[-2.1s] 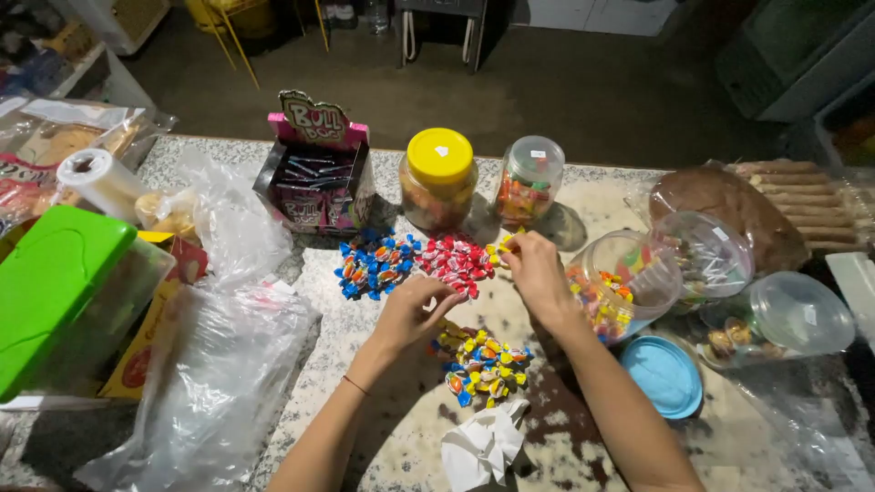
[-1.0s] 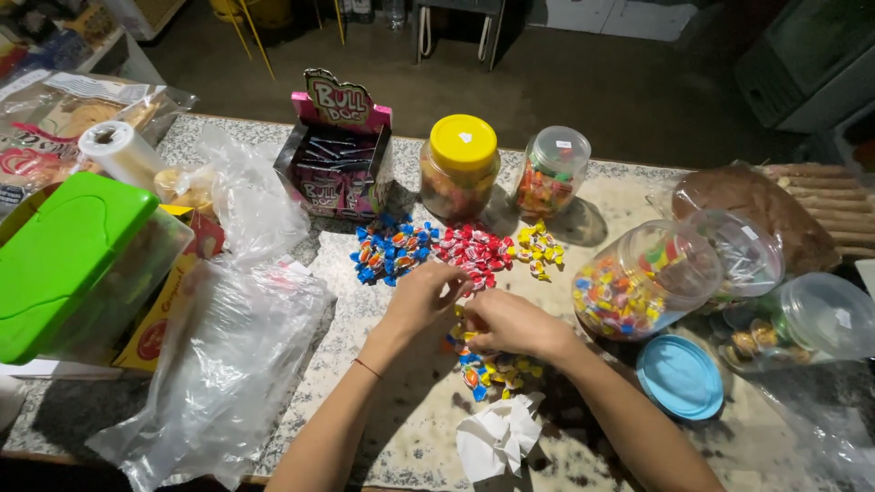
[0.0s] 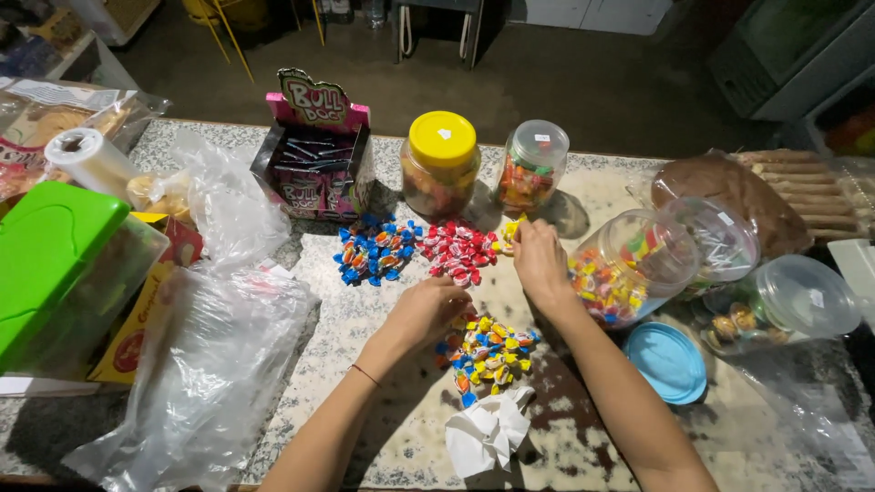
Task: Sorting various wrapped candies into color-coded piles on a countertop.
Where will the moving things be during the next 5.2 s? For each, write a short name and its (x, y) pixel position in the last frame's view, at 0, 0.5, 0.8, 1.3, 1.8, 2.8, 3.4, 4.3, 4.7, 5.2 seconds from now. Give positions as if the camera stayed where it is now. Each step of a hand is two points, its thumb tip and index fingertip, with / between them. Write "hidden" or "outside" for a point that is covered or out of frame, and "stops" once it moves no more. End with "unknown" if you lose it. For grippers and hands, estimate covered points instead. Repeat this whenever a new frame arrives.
yellow wrapped candy: hidden hidden hidden (500, 290) (518, 232) hidden hidden hidden hidden hidden
red wrapped candy: hidden hidden hidden hidden hidden (473, 318) (478, 319) (446, 286) hidden hidden
left hand: (467, 308)/(469, 305) (464, 309)/(466, 309) (452, 302)/(456, 301) (454, 304)/(456, 301) (456, 307)/(454, 304) (463, 298)/(462, 274) (471, 328)/(471, 315) (442, 298)/(443, 291) (441, 292)/(441, 289) (441, 289)/(437, 283)
right hand: (515, 248)/(518, 246) (515, 249)/(509, 244) (485, 305)/(483, 301) (496, 318)/(492, 301) (513, 268)/(515, 261) (503, 262)/(503, 261) (520, 261)/(522, 264) (494, 300)/(491, 292) (480, 274)/(475, 273) (480, 331)/(472, 320)

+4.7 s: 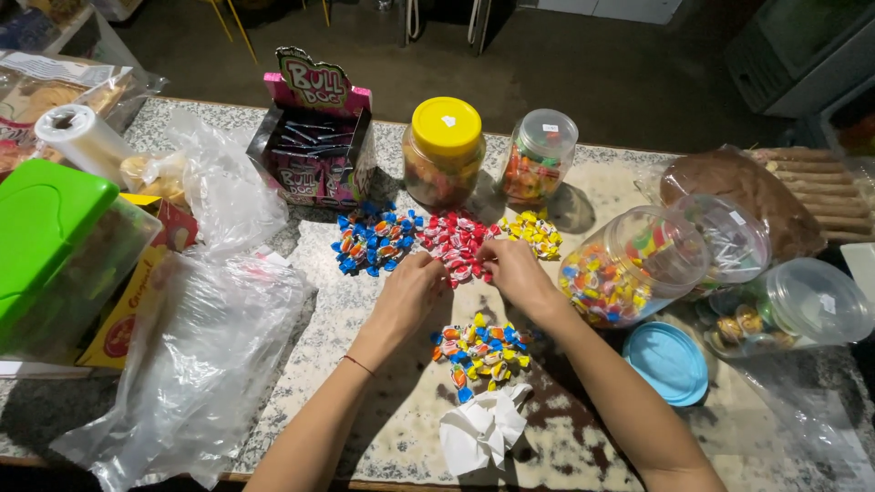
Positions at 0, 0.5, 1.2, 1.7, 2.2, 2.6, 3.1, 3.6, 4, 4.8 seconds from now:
blue wrapped candy: hidden hidden (446, 334) (446, 334) (446, 334) (446, 334) (446, 334) (438, 338) (432, 313) (340, 236)
blue wrapped candy: hidden hidden (526, 320) (526, 320) (499, 301) (475, 283) (358, 214) hidden hidden hidden
yellow wrapped candy: (479, 323) (475, 316) (515, 229) (522, 225) hidden hidden hidden hidden hidden hidden
left hand: (441, 285)/(441, 282) (441, 282)/(437, 275) (442, 279)/(439, 274) (441, 276)/(440, 277) (443, 280)/(441, 281) (478, 295)/(471, 266) (358, 229)/(360, 218) (373, 225)/(367, 219) (408, 234)/(406, 224) (357, 220)/(350, 219)
right hand: (481, 268)/(476, 266) (480, 327)/(472, 316) (521, 237)/(522, 234) (534, 245)/(532, 241) (513, 313)/(513, 315) (486, 286)/(474, 267) (465, 308)/(453, 286) (451, 351)/(440, 332) (444, 333)/(433, 316) (461, 314)/(464, 304)

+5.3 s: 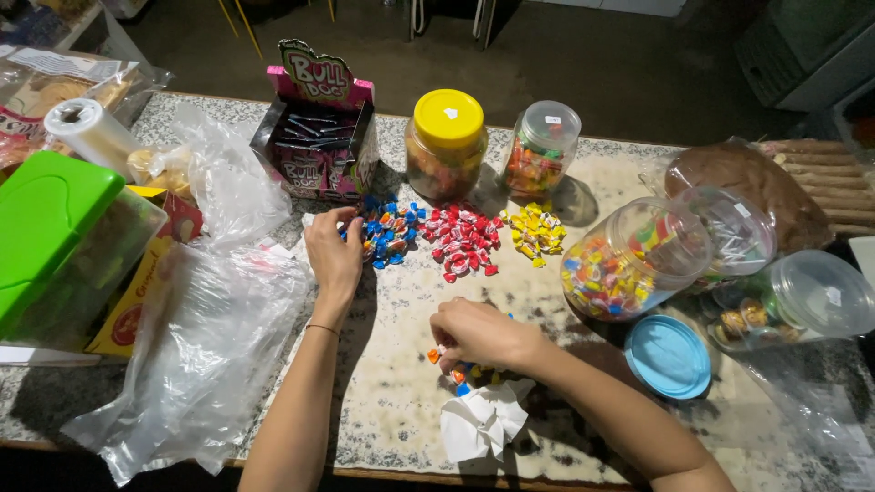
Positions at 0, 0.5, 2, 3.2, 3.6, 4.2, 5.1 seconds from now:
orange wrapped candy: (439, 354) (442, 313) hidden (529, 294) stops
blue wrapped candy: hidden hidden (453, 357) (442, 352) (458, 256) (360, 207) hidden
blue wrapped candy: hidden hidden (471, 295) (368, 219) hidden hidden hidden
left hand: (360, 221)/(355, 212) (403, 221)/(401, 215) (460, 268)/(460, 255) (375, 223)/(378, 213) (463, 264)/(464, 239) (374, 218)/(376, 215) (390, 220)/(389, 214)
right hand: (445, 372)/(450, 348) (446, 338)/(446, 326) (474, 305)/(473, 289) (455, 346)/(451, 340) (455, 272)/(462, 264) (499, 322)/(489, 304) (489, 335)/(477, 326)

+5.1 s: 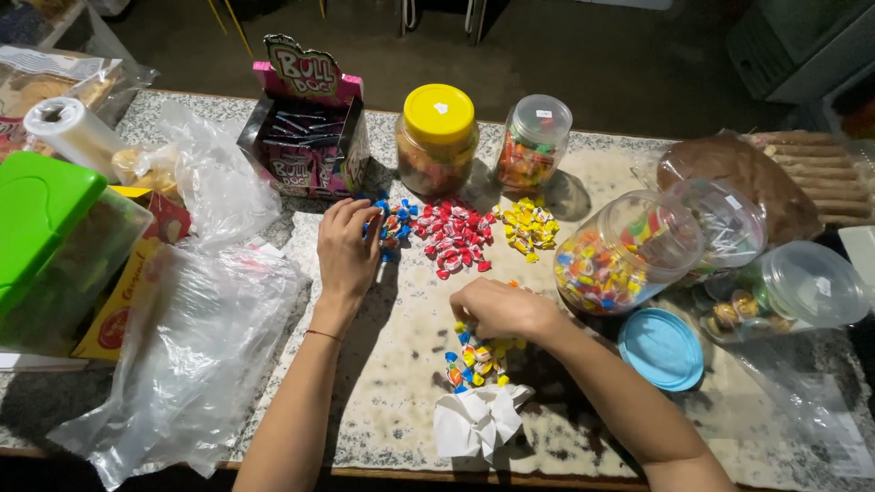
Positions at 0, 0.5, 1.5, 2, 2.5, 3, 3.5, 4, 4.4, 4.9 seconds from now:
blue wrapped candy: hidden (467, 353) (467, 353) (467, 353) (467, 353) (467, 353) (459, 346) (456, 331) (469, 255) (364, 215)
blue wrapped candy: hidden (498, 331) (487, 329) (480, 328) (496, 243) (455, 243) (371, 226) hidden hidden hidden
yellow wrapped candy: hidden hidden hidden hidden (483, 351) (483, 351) (476, 351) (468, 351) (468, 276) (482, 242)
yellow wrapped candy: (465, 327) (511, 211) hidden hidden hidden hidden hidden hidden hidden hidden
left hand: (381, 219)/(380, 213) (406, 228)/(409, 223) (418, 238)/(424, 233) (421, 239)/(425, 235) (452, 274)/(455, 270) (455, 250)/(448, 240) (376, 231)/(376, 224) (414, 230)/(411, 227) (460, 272)/(465, 256) (367, 214)/(361, 210)
right hand: (483, 332)/(471, 323) (525, 228)/(521, 221) (504, 343)/(495, 332) (502, 332)/(488, 326) (502, 255)/(503, 243) (458, 259)/(458, 243) (466, 371)/(451, 340) (457, 346)/(453, 328) (468, 262)/(471, 247) (491, 235)/(488, 215)

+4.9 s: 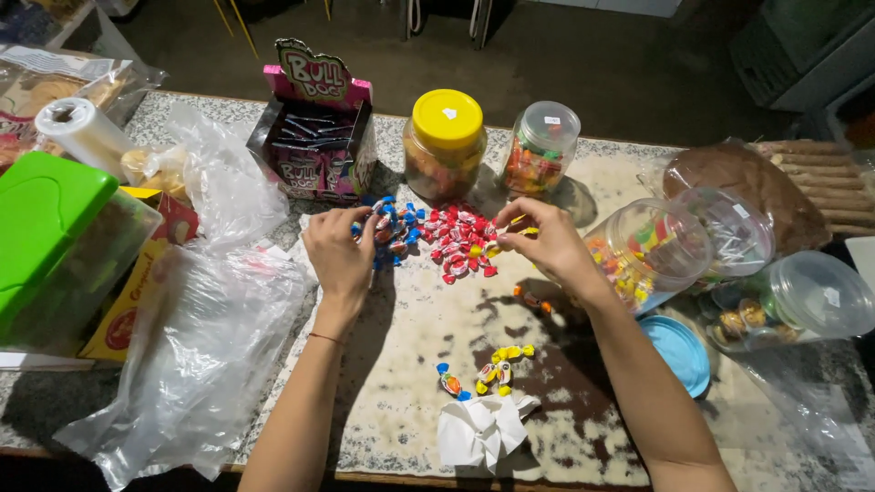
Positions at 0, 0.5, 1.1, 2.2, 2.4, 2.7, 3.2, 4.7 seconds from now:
yellow wrapped candy: (514, 353) (514, 353) (514, 353) (515, 219) (524, 214) (523, 214) hidden hidden
yellow wrapped candy: (487, 374) (487, 374) (487, 374) (487, 374) (487, 374) (487, 374) (487, 374) (506, 245)
yellow wrapped candy: (489, 247) (517, 222) hidden hidden hidden hidden hidden hidden
left hand: (375, 217)/(368, 214) (383, 217)/(371, 211) (387, 219)/(380, 213) (451, 270)/(451, 267) stops
right hand: (499, 241)/(497, 221) (531, 218)/(519, 214) (508, 272)/(499, 254) (527, 227)/(518, 210) (540, 230)/(535, 213) (537, 239)/(533, 216) (504, 355)/(492, 333) (501, 257)/(504, 250)

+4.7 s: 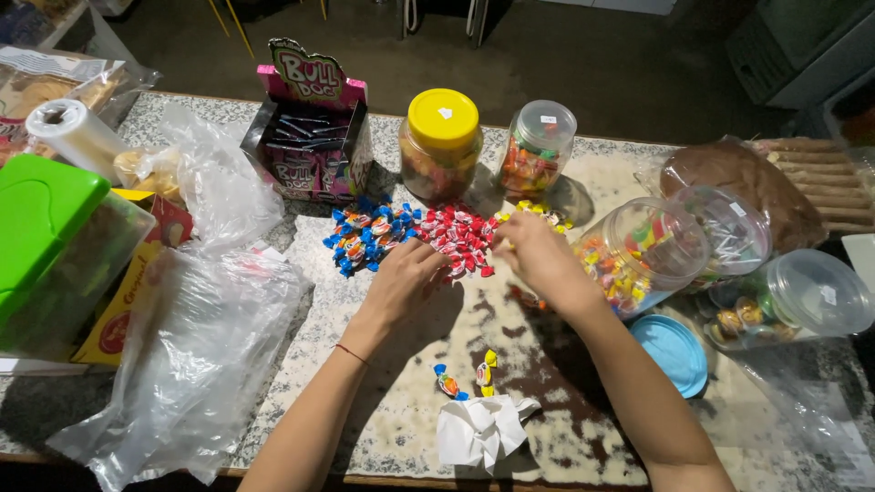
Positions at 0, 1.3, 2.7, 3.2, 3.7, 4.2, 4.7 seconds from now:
blue wrapped candy: (450, 383) (450, 383) (434, 311) (380, 244) hidden hidden hidden
yellow wrapped candy: (487, 373) (522, 208) hidden hidden hidden hidden hidden
left hand: (444, 269)/(446, 266) (447, 271)/(448, 270) (455, 264)/(459, 260) (408, 233)/(411, 225) (379, 215)/(373, 222) (471, 282)/(450, 290) (475, 293)/(452, 300)
right hand: (499, 259)/(501, 251) (528, 221)/(527, 217) (440, 327)/(434, 309) (461, 258)/(465, 213) (558, 210)/(569, 192) (618, 271)/(628, 251) (627, 272)/(615, 254)

